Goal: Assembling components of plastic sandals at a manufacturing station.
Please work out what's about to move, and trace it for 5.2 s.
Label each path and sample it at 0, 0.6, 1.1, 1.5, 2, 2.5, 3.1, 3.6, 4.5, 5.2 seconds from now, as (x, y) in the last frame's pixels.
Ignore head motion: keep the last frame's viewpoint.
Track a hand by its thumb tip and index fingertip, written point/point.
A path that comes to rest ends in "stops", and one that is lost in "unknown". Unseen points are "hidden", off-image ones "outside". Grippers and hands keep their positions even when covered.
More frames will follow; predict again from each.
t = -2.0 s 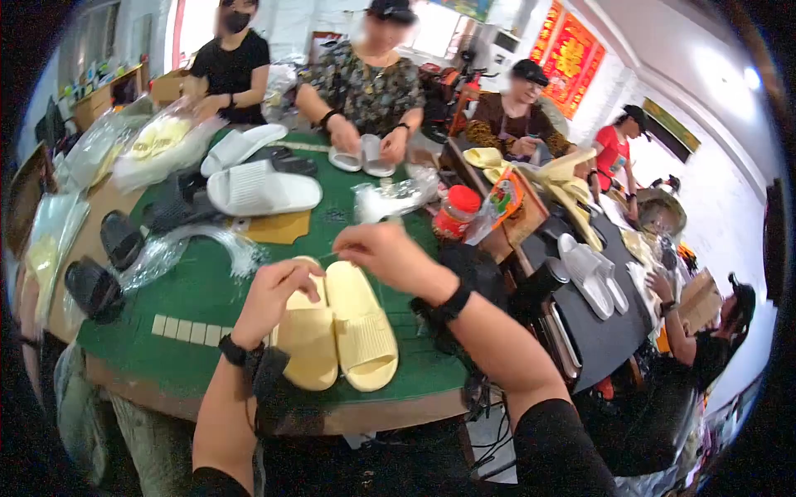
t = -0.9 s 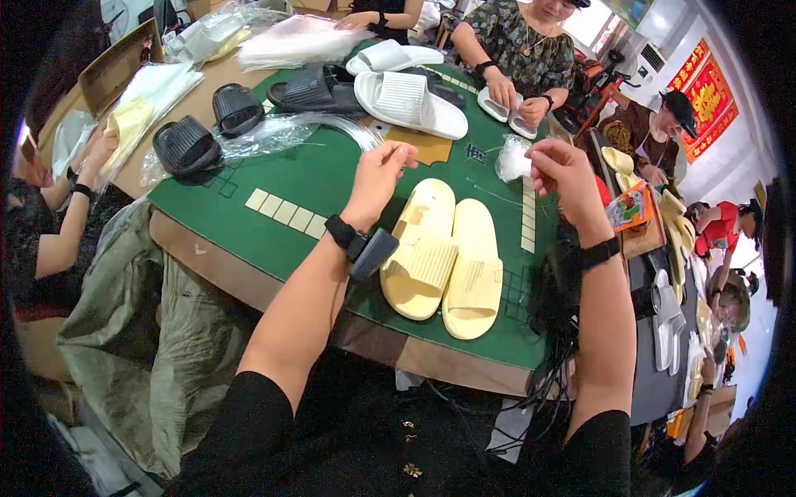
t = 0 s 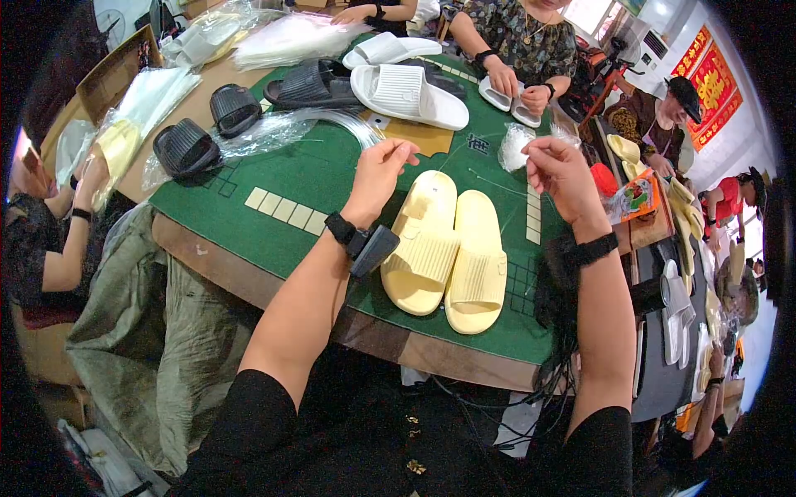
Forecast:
pale yellow slide sandal: (420, 245) (420, 245) (420, 245) (420, 245) (419, 240) (418, 232) (407, 223) stops
pale yellow slide sandal: (476, 262) (476, 262) (477, 266) (478, 267) (475, 268) (477, 268) (478, 268) (480, 264) (486, 228) (486, 228)
thin clear plastic loop tie: (498, 147) (479, 201) (468, 229) (461, 234) (460, 236) (459, 238) (462, 272) (457, 266) (485, 226) (467, 246)
left hand: (408, 145)/(416, 152) (412, 144)/(421, 150) (418, 171)/(421, 161) (400, 293)/(412, 284) (378, 276)/(388, 268) (386, 285)/(388, 282) (456, 321)/(457, 317) (483, 337)/(495, 326) (466, 281)/(477, 272) (466, 242)/(469, 241)
right hand: (532, 149)/(525, 152) (492, 212)/(493, 217) (480, 229)/(477, 226) (474, 233)/(471, 230) (473, 239)/(470, 235) (469, 239)/(467, 235) (470, 240)/(470, 242) (467, 239)/(465, 240) (502, 203)/(501, 195) (469, 253)/(467, 241)

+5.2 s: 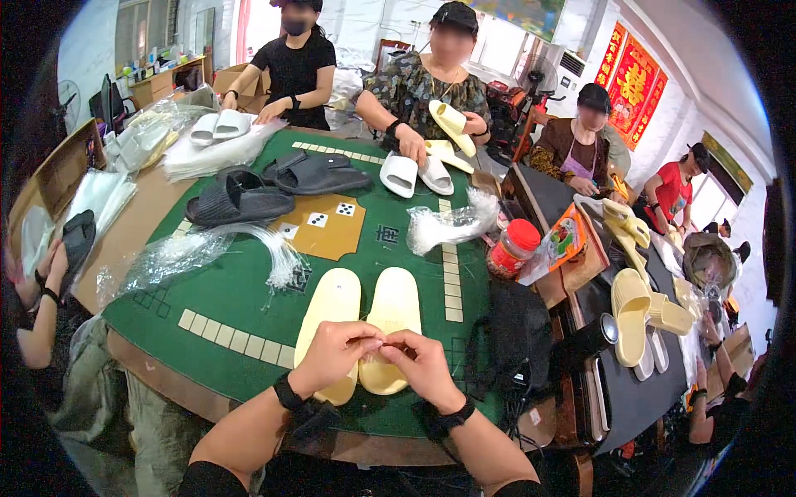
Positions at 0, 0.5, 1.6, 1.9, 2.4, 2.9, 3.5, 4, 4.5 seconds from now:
right hand: (385, 350)/(382, 339) (381, 355)/(381, 350) (388, 350)/(390, 352) stops

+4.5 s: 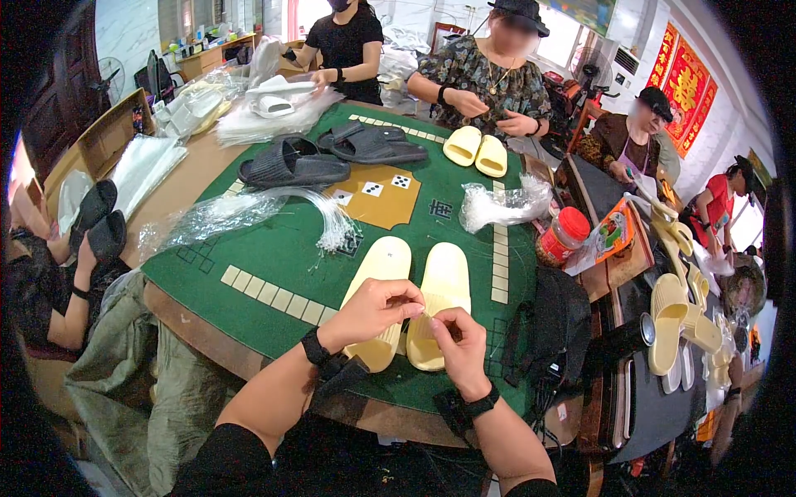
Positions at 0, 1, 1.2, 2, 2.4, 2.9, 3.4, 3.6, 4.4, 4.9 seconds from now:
pale yellow slide sandal: (377, 292) (377, 292) (377, 292) (377, 292) (377, 292) (377, 292) (377, 292) (377, 292) (377, 292) (389, 304)
pale yellow slide sandal: (442, 299) (442, 299) (442, 299) (442, 299) (442, 299) (442, 299) (442, 299) (442, 299) (442, 299) (441, 327)
left hand: (421, 309)/(420, 306) (419, 308)/(419, 306) (416, 311)/(415, 309) (399, 303)/(400, 304) (401, 308)/(400, 307) (400, 306)/(399, 303) (404, 311)/(404, 309) (407, 307)/(404, 306) (388, 224)/(385, 227) (445, 328)/(422, 310)
right hand: (432, 321)/(434, 322) (431, 321)/(433, 322) (428, 321)/(429, 322) (420, 320)/(422, 320) (417, 320)/(418, 320) (419, 321)/(421, 321) (418, 321)/(419, 320) (418, 321)/(419, 320) (442, 383)/(432, 390) (616, 396)/(590, 408)

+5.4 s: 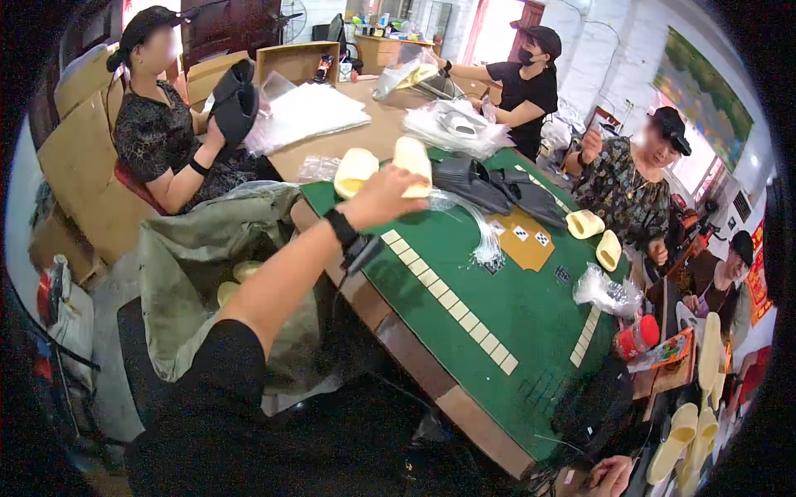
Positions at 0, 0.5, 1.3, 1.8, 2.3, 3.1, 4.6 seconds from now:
pale yellow slide sandal: (673, 442) (673, 442) (684, 444) hidden (717, 324) (494, 382) (534, 352)
pale yellow slide sandal: (705, 448) (705, 448) hidden hidden (675, 359) (481, 330) (509, 325)
left hand: (425, 206)/(424, 185) (461, 387)/(484, 371) (448, 381)/(472, 367) (453, 382)/(474, 367) (463, 363)/(482, 342) (461, 338)/(490, 317) (538, 319)/(554, 294)
right hand: (627, 460)/(604, 466) outside (679, 474)/(677, 472) unknown

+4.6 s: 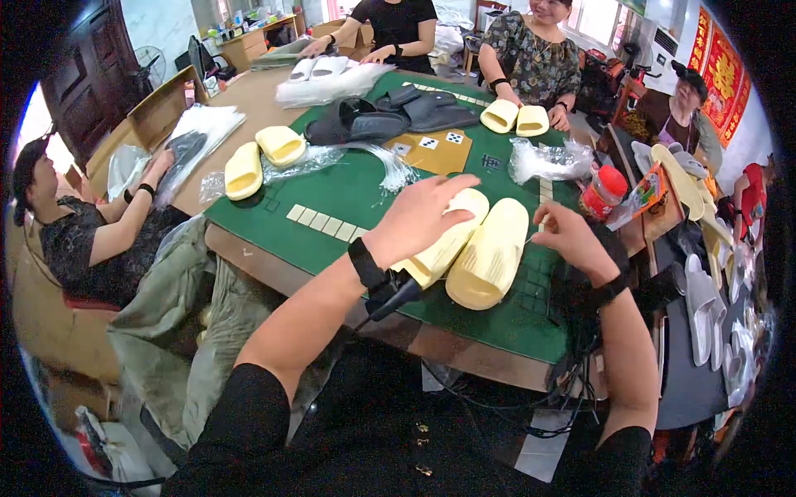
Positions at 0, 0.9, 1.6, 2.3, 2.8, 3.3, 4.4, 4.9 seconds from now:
thin clear plastic loop tie: hidden hidden hidden (554, 158) (556, 171) (534, 179) (512, 213) (491, 226)
left hand: (469, 221)/(475, 187) (440, 185)/(451, 210) (453, 206)/(458, 228) (429, 280)/(431, 241) (440, 300)/(438, 248) (455, 305)/(451, 250) (419, 288)/(418, 258) (422, 274)/(430, 265)
right hand: (533, 239)/(539, 224) (520, 225)/(517, 225) (510, 206)/(512, 203) (562, 158)/(561, 158) (561, 168)/(562, 169) (538, 180)/(539, 182) (517, 210)/(519, 211) (499, 230)/(500, 227)

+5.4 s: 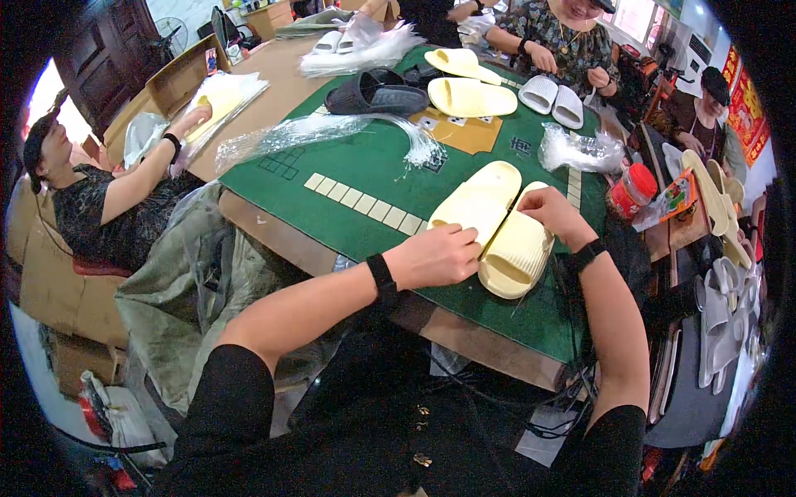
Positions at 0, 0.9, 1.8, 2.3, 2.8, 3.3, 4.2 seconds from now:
thin clear plastic loop tie: (507, 224) (515, 239) (515, 235) (502, 243) (506, 244) (503, 244) (502, 251)
left hand: (460, 265)/(467, 259) (505, 312)/(506, 307) (509, 237)/(508, 236) (490, 224)/(492, 228) (493, 232)/(494, 234) (492, 231)/(492, 232) (497, 246)/(496, 245)
right hand: (519, 216)/(520, 216) (522, 217)/(516, 220) (519, 240)/(512, 235) (519, 257)/(517, 259) (529, 250)/(529, 258) (522, 250)/(522, 259) (509, 256)/(510, 260)

